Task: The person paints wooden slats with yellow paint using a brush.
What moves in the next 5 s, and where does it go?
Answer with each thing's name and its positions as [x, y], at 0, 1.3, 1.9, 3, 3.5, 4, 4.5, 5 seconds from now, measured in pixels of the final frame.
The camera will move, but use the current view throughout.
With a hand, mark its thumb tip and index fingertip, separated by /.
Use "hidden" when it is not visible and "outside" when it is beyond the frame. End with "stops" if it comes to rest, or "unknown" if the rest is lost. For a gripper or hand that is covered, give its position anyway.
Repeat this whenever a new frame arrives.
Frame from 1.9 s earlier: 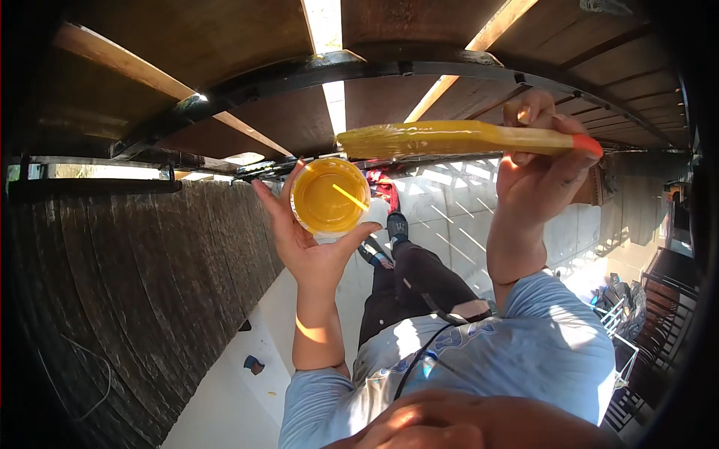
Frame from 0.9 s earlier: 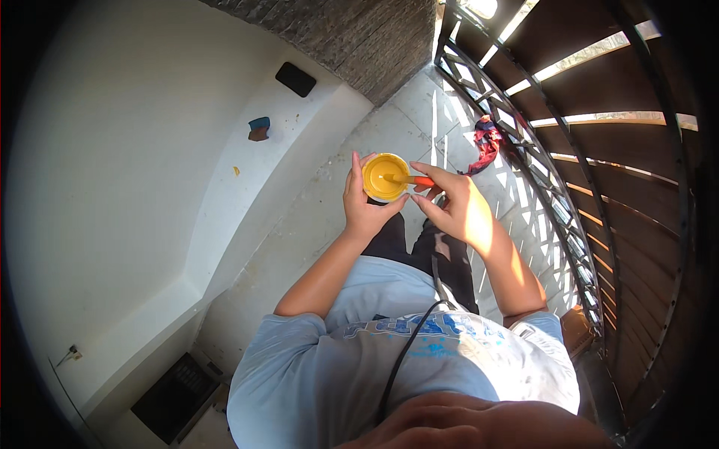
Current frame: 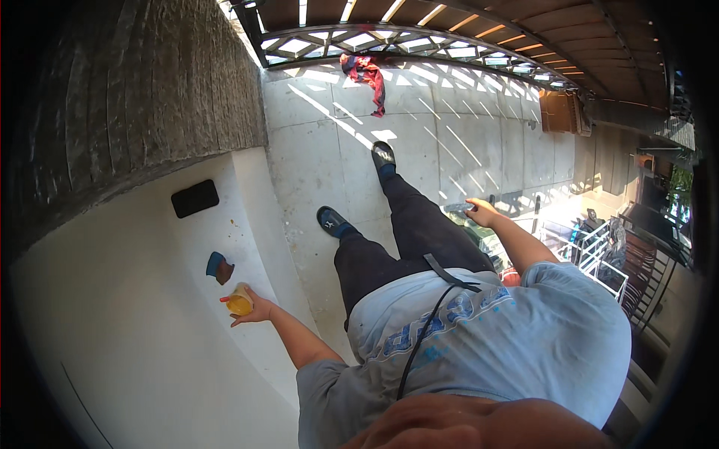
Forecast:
red and navy cloth: [366, 76] [366, 73] [382, 86] [373, 75] [357, 86] [372, 70] [369, 76] [372, 83]
left hand: [248, 286]/[228, 323] [343, 86]/[339, 86] [370, 100]/[368, 92] [323, 102]/[323, 94] [341, 95]/[342, 90] [353, 56]/[344, 50] [339, 100]/[347, 96] [360, 101]/[363, 91]
right hand: [464, 213]/[467, 199] [389, 87]/[386, 85] [399, 92]/[398, 86] [404, 80]/[406, 81] [385, 96]/[386, 91] [406, 64]/[408, 63] [401, 93]/[402, 90] [414, 101]/[421, 98]

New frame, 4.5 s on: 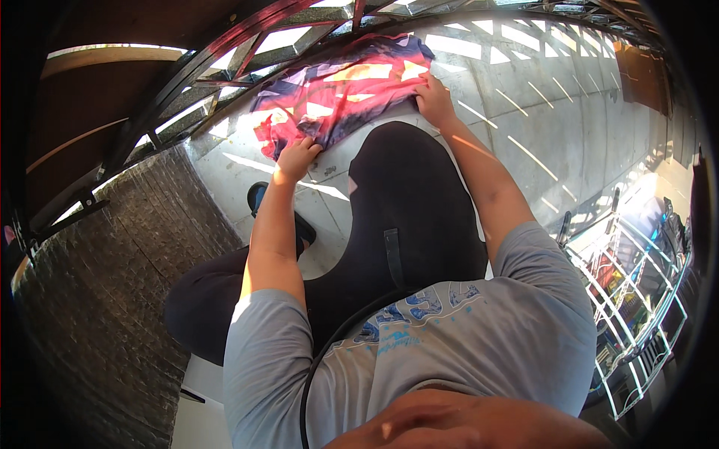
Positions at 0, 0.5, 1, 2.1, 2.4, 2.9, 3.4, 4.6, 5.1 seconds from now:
cup of yellow paint: hidden hidden hidden [270, 448] [270, 448] [270, 448] [267, 416] hidden hidden
paintbrush with orange-tipped handle: hidden hidden hidden outside outside outside [257, 409] hidden hidden
red and navy cloth: [340, 93] [350, 102] [349, 108] [505, 393] stops
left hand: [307, 150]/[317, 137] [341, 142]/[341, 120] [318, 115]/[302, 91] unknown
right hand: [413, 99]/[414, 92] [439, 105]/[451, 94] [444, 117]/[452, 113] [506, 343]/[509, 323] [487, 388]/[489, 373] [513, 401]/[517, 386] [553, 416]/[559, 403] unknown

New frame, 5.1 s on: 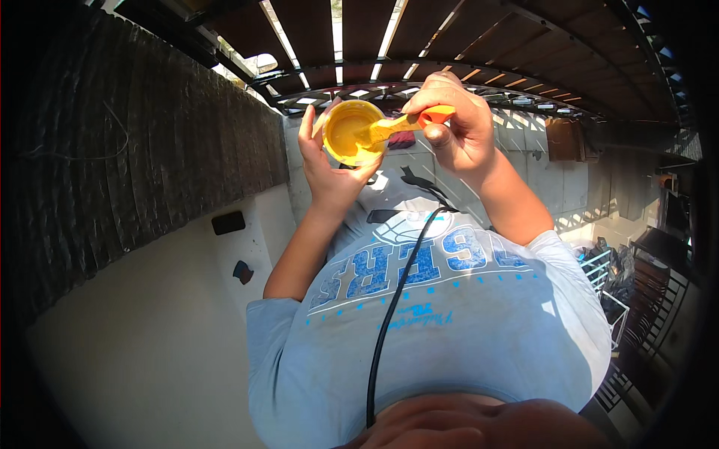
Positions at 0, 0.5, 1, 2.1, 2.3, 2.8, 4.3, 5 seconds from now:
cup of yellow paint: [355, 134] [336, 87] [345, 69] [351, 62] [351, 56] [349, 54] [366, 20] [367, 11]
paintbrush with orange-tipped handle: [399, 125] [372, 62] [386, 36] [394, 25] [388, 17] [391, 17] [439, 17] [436, 15]
left hand: [384, 153]/[312, 107] [369, 106]/[294, 58] [377, 90]/[299, 36] [381, 84]/[302, 22] [381, 79]/[301, 17] [380, 73]/[299, 14] [401, 44]/outside [399, 36]/outside
right hand: [420, 135]/[412, 111] [393, 65]/[387, 48] [401, 36]/[397, 21] [399, 12]/outside [427, 1]/outside outside [518, 19]/[490, 1] [511, 8]/outside

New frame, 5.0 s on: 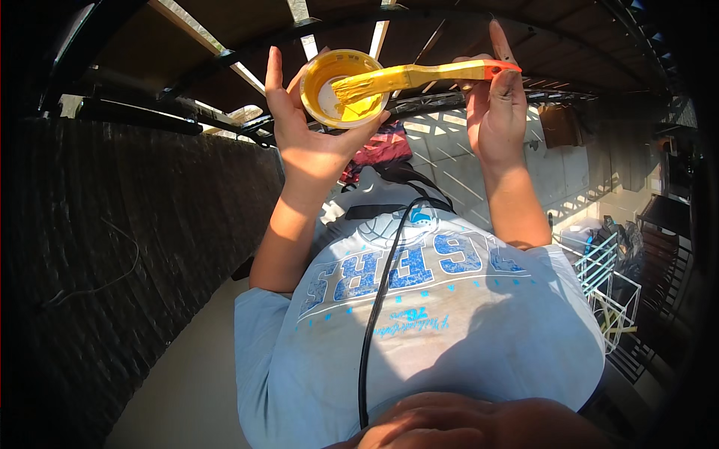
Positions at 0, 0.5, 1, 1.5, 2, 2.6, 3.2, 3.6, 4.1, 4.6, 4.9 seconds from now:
cup of yellow paint: [345, 89] [350, 91] [366, 104] [413, 112] [458, 110] [460, 110] [451, 107] [430, 90] [356, 21] [314, 43] [323, 70]
paintbrush with orange-tipped handle: [421, 75] [430, 79] [444, 89] [487, 91] [523, 89] [497, 88] [487, 88] [491, 68] outside outside outside
left hand: [385, 117]/[279, 52] [387, 118]/[283, 55] [402, 130]/[303, 62] [442, 132]/[356, 70] [489, 137]/[398, 82] [496, 131]/[407, 88] [488, 127]/[410, 92] [470, 105]/[375, 79] [393, 33]/[297, 19] [357, 48]/[260, 46] [362, 74]/[278, 69]
right hand: [509, 68]/[482, 31] [515, 85]/[480, 61] [520, 98]/[485, 72] [549, 98]/[516, 71] [573, 90]/[541, 69] [540, 79]/[511, 65] [530, 77]/[504, 68] [543, 67]/[521, 52] [518, 6]/outside outside outside

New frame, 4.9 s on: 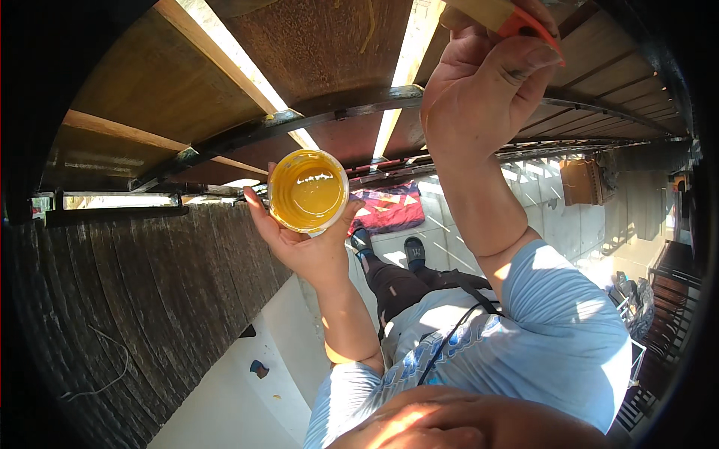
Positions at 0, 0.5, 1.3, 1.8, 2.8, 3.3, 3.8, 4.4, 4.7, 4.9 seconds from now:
cup of yellow paint: [308, 191] [336, 198] [334, 210] [335, 213] [331, 248] [328, 251] [331, 248] [337, 247] stops
paintbrush with orange-tipped handle: [494, 13] [533, 16] [432, 11] outside [546, 27] [381, 16] [414, 9] [499, 26] [528, 34] [505, 40]
left hand: [361, 198]/[250, 185] [388, 208]/[278, 187] [385, 223]/[282, 197] [380, 227]/[286, 201] [370, 263]/[290, 233] [366, 266]/[288, 236] [368, 264]/[289, 232] [374, 264]/[296, 231] stops
right hand: [551, 61]/[517, 2] [589, 80]/[570, 26] [561, 133]/[539, 53] [522, 76]/[502, 7] [603, 150]/[586, 90] [500, 89]/[472, 26] [509, 89]/[498, 35] [564, 108]/[548, 57] [588, 127]/[573, 81] [582, 155]/[566, 101]

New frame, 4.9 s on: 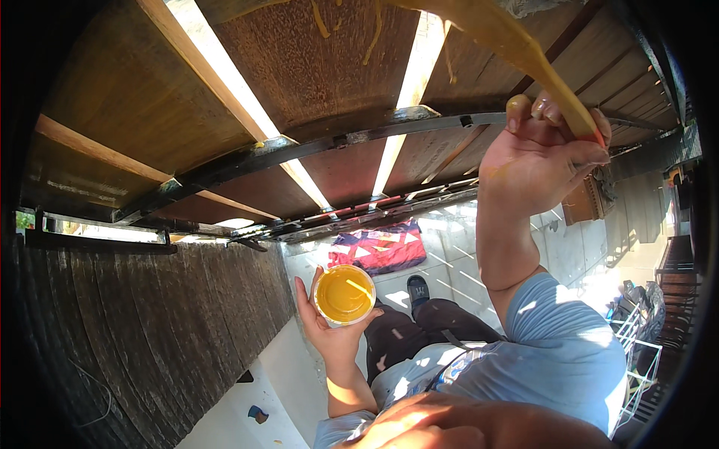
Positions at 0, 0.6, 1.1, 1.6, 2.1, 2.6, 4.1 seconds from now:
cup of yellow paint: [344, 295] [329, 292] [314, 273] [309, 289] [313, 292] [319, 290] [324, 292]
paintbrush with orange-tipped handle: [517, 47] [403, 31] [457, 39] [436, 33] [448, 38] [520, 57] [461, 0]
left hand: [385, 312]/[297, 278] [370, 308]/[284, 276] [359, 289]/[267, 257] [353, 301]/[265, 276] [355, 305]/[268, 276] [359, 306]/[274, 273] [359, 308]/[285, 275]
right hand: [609, 163]/[584, 107] [516, 116]/[496, 56] [562, 126]/[529, 58] [559, 122]/[518, 50] [531, 109]/[511, 46] [596, 146]/[578, 96] [506, 41]/[512, 10]

